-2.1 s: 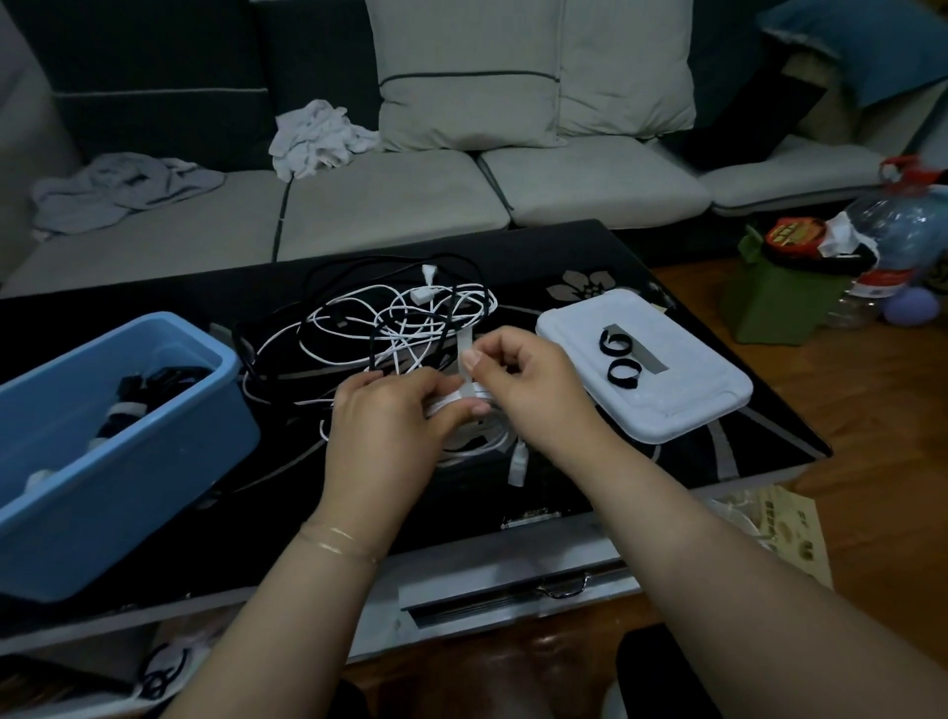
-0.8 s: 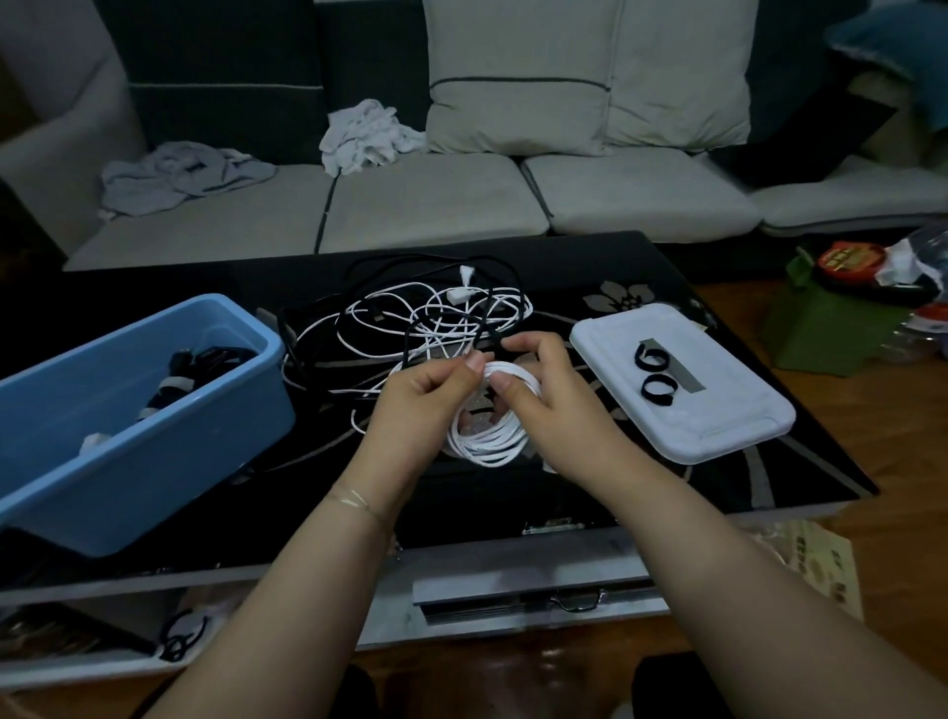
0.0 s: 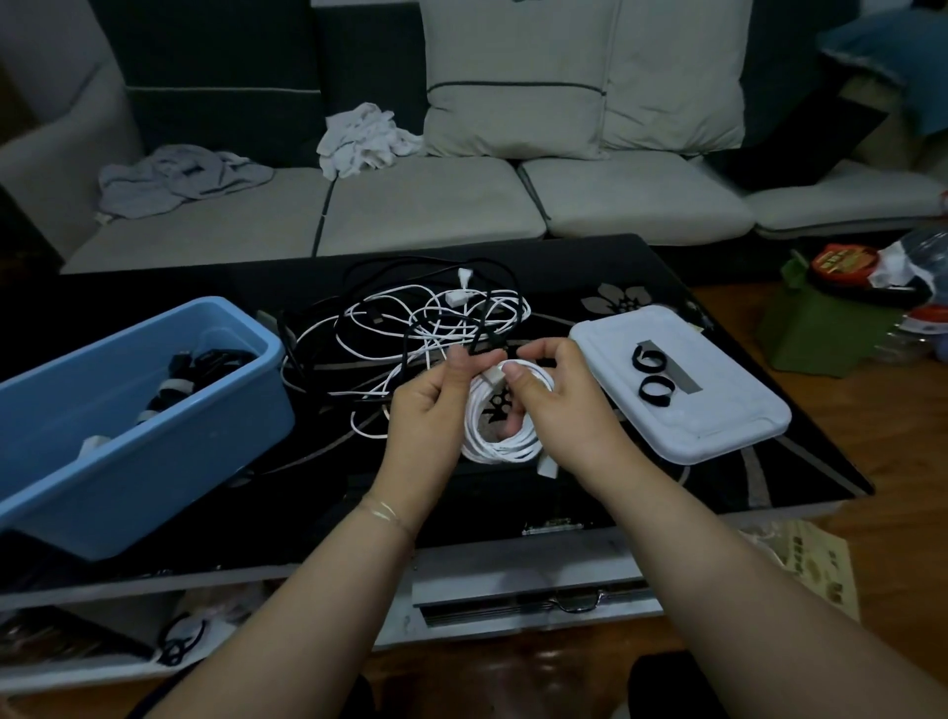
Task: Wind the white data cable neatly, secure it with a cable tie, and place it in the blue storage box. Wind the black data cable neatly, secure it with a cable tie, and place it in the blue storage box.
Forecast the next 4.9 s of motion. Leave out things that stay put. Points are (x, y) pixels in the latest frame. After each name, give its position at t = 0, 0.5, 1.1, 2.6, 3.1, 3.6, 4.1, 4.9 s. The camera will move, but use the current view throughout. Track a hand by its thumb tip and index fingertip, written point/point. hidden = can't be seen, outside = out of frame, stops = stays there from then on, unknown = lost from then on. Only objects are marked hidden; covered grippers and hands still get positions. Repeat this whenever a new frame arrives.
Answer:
coiled white data cable with tie: (501, 414) (489, 419) (446, 413) (22, 453) (59, 448) stops
thick black data cable: (418, 317) (418, 317) (418, 317) (418, 317) (406, 389) (433, 322) (474, 413) (423, 448)
left hand: (465, 348)/(501, 356) (479, 366)/(487, 359) (458, 379)/(454, 366) (168, 356)/(147, 345) (351, 413)/(368, 388) (364, 341)/(364, 340) (445, 402)/(448, 380) (390, 373)/(404, 373)
right hand: (506, 361)/(516, 352) (504, 354)/(502, 348) (465, 349)/(470, 335) (402, 389)/(395, 394) (410, 413)/(419, 389) (482, 301)/(486, 318) (542, 450)/(487, 405) (566, 532)/(505, 557)

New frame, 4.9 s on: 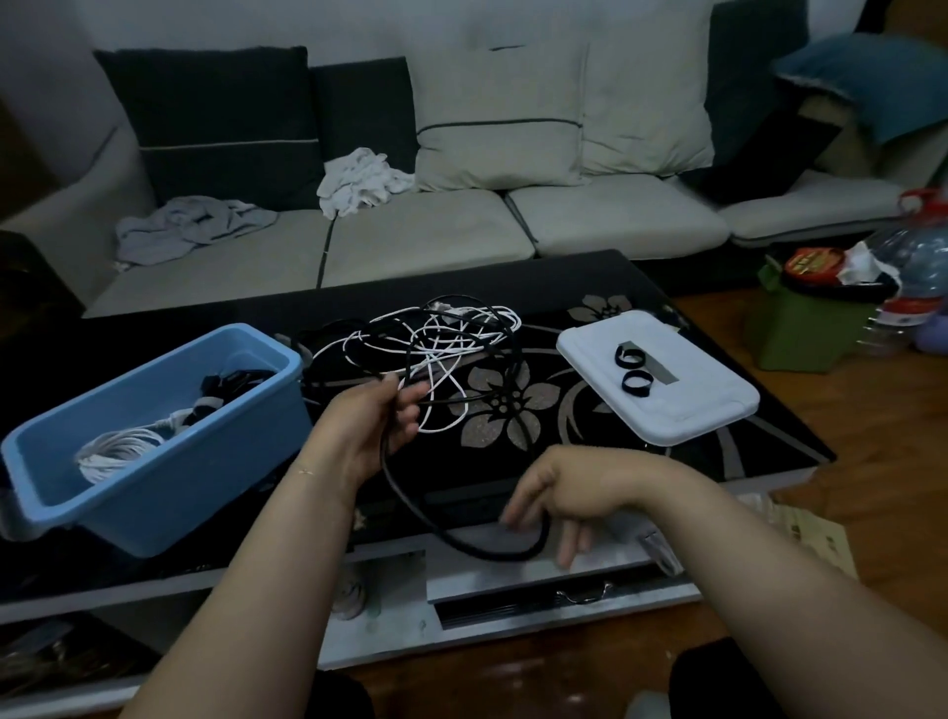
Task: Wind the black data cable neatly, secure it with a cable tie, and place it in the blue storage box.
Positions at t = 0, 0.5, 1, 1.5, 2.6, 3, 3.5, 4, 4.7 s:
thick black data cable: (430, 445) (476, 489) (505, 475) (429, 454) (469, 494) (485, 472) (501, 433) (501, 425) (484, 450)
left hand: (397, 375)/(410, 374) (483, 558)/(494, 534) (485, 523)/(501, 510) (446, 392)/(466, 410) (431, 392)/(445, 422) (479, 434)/(472, 439) (456, 399)/(440, 398) (430, 402)/(424, 361) (438, 418)/(441, 429)
right hand: (559, 503)/(507, 528) (520, 340)/(485, 376) (475, 396)/(460, 400) (514, 491)/(498, 478) (460, 465)/(464, 472) (484, 374)/(479, 416) (497, 420)/(470, 418) (501, 427)/(477, 428) (446, 413)/(441, 442)

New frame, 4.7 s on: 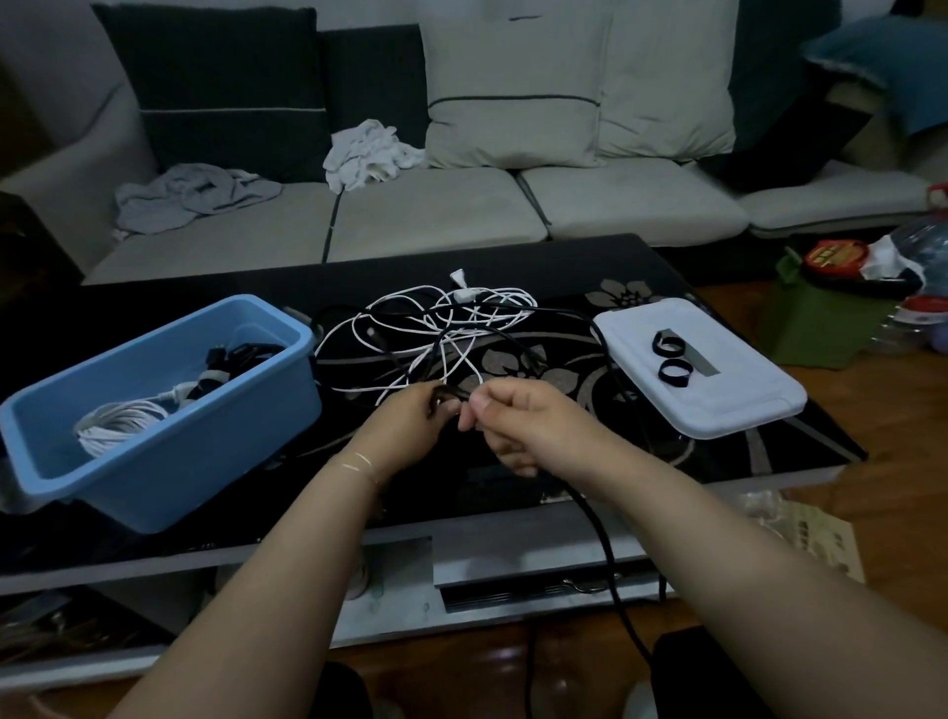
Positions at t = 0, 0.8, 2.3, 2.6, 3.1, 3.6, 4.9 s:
thick black data cable: (511, 437) (522, 374) (460, 445) (462, 416) (490, 397) (478, 390) (434, 402)
left hand: (454, 401)/(457, 413) (437, 373)/(434, 400) (463, 338)/(474, 305) (458, 378)/(477, 356) (476, 357)/(482, 428) (460, 348)/(489, 403) (416, 309)/(462, 309)
right hand: (470, 396)/(464, 426) (574, 349)/(564, 337) (448, 491)/(431, 437) (455, 466)/(448, 458) (476, 391)/(487, 368) (483, 350)/(480, 394) (442, 399)/(421, 395)

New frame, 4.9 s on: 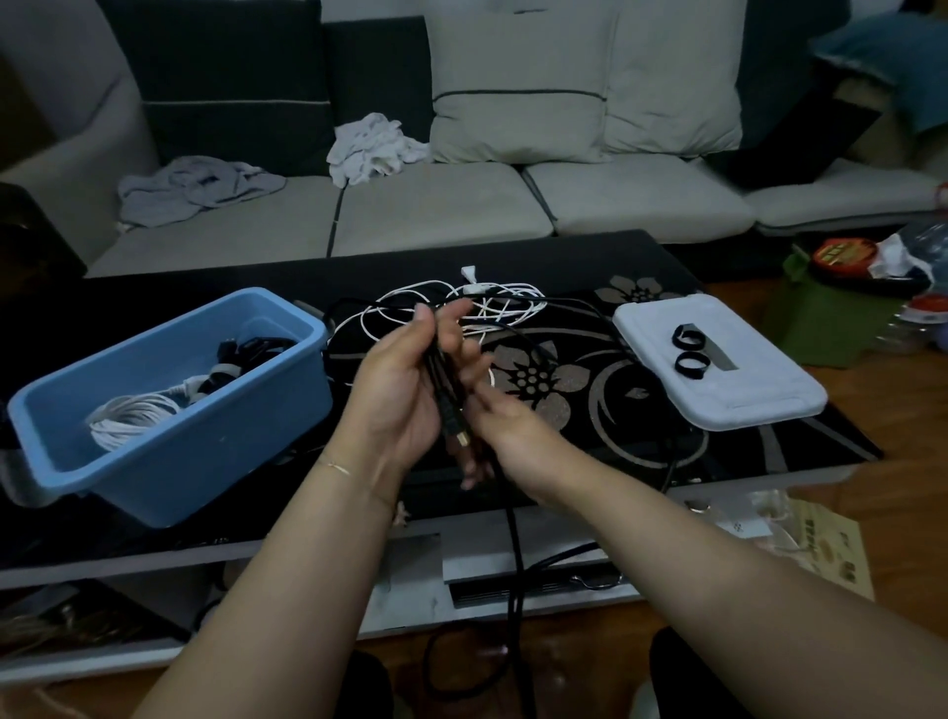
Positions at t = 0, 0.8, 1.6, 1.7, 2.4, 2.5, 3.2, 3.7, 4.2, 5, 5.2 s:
thick black data cable: (452, 397) (457, 408) (468, 413) (470, 413) (412, 366) (407, 365) (386, 397) (398, 377) (405, 380) (430, 429) (429, 433)
left hand: (436, 303)/(481, 303) (467, 368)/(471, 345) (473, 361)/(454, 428) (481, 355)/(454, 425) (371, 280)/(392, 332) (349, 273)/(403, 299) (343, 289)/(390, 294) (405, 315)/(419, 313) (434, 357)/(417, 362) (470, 468)/(448, 445) (463, 440)/(444, 458)
right hand: (459, 394)/(437, 390) (458, 455)/(450, 441) (453, 406)/(473, 386) (458, 401)/(482, 384) (472, 344)/(463, 332) (455, 360)/(445, 335) (395, 441)/(391, 415) (413, 471)/(409, 449) (416, 444)/(420, 433) (442, 435)/(431, 399) (431, 424)/(444, 395)

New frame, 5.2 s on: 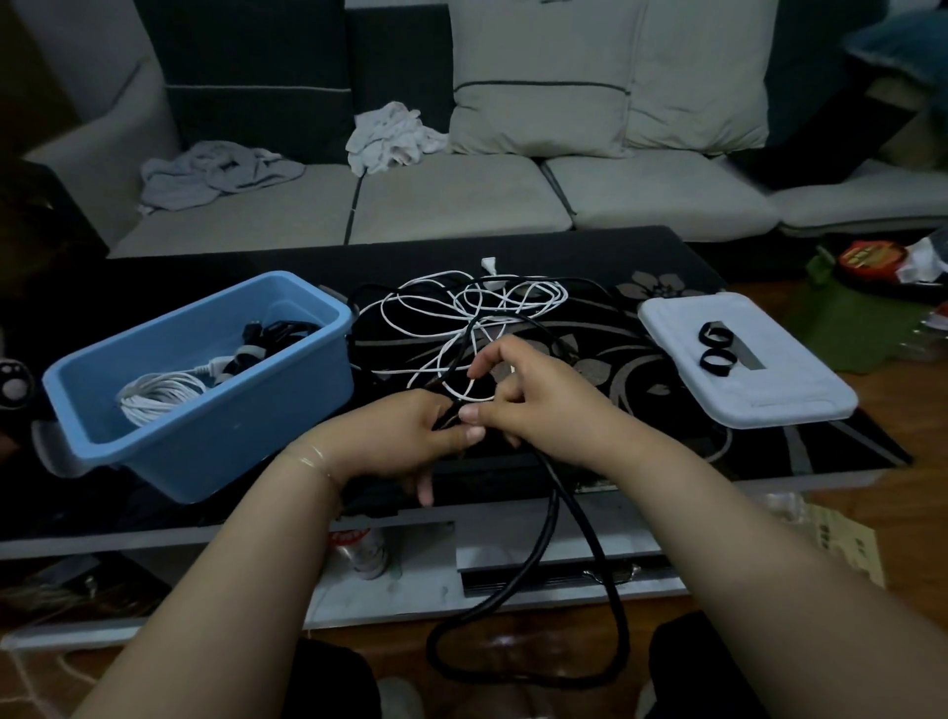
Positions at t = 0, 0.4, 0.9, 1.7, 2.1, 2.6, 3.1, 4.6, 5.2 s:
thick black data cable: (456, 420) (447, 400) (452, 384) (431, 353) (423, 350) (443, 362) (456, 356) (361, 349) (452, 407)
left hand: (489, 428)/(469, 445) (466, 362)/(449, 434) (458, 331)/(447, 403) (410, 292)/(471, 292) (391, 288)/(445, 278) (414, 275)/(470, 284) (475, 311)/(486, 310) (408, 325)/(388, 351) (503, 429)/(446, 437)
right hand: (458, 411)/(472, 382) (469, 389)/(479, 399) (486, 364)/(489, 379) (457, 432)/(454, 381) (451, 426)/(450, 397) (465, 465)/(453, 433) (454, 449)/(467, 438) (558, 298)/(484, 363) (597, 304)/(595, 298)

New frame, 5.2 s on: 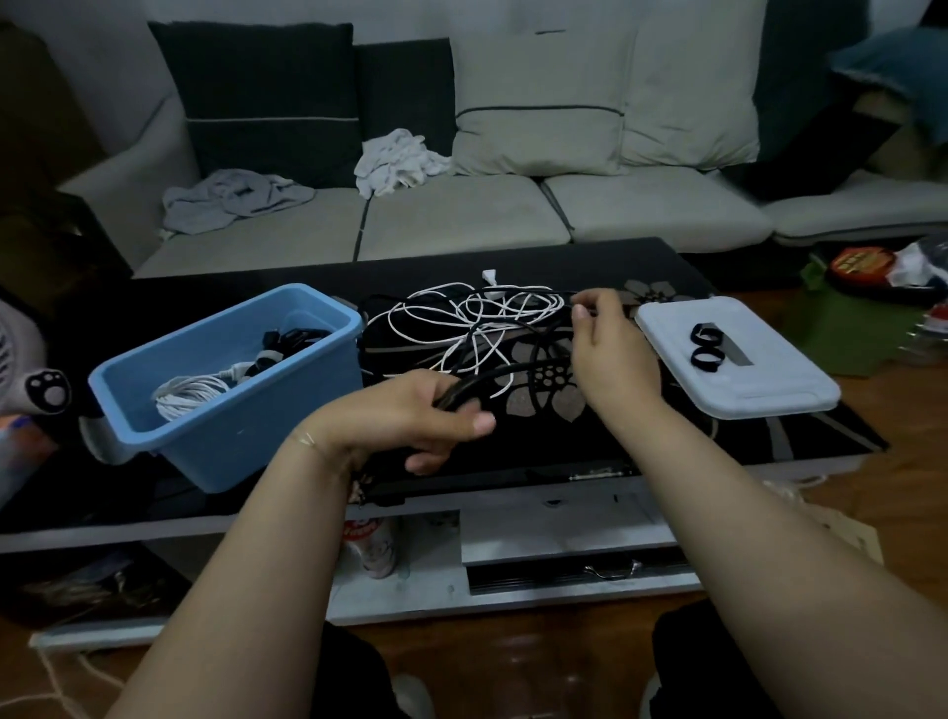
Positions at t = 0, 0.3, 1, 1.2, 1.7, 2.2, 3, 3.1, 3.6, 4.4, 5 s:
thick black data cable: (452, 397) (415, 361) (439, 391) (445, 391) (477, 428) (469, 411) (473, 387) (457, 383) (451, 390) (444, 378) (492, 447)
left hand: (497, 412)/(446, 420) (418, 297)/(440, 348) (477, 383)/(446, 396) (471, 379)/(453, 396) (504, 412)/(490, 467) (471, 357)/(481, 446) (435, 310)/(526, 355) (412, 300)/(493, 335) (414, 298)/(467, 320) (471, 331)/(468, 345) (553, 465)/(498, 487)
right hand: (582, 304)/(581, 300) (552, 318)/(555, 324) (594, 333)/(528, 369) (536, 389)/(509, 415) (545, 371)/(550, 398) (540, 372)/(537, 406) (501, 409)/(493, 381) (480, 423)/(476, 385) (455, 449)/(444, 415) (465, 444)/(450, 468) (494, 446)/(522, 461)

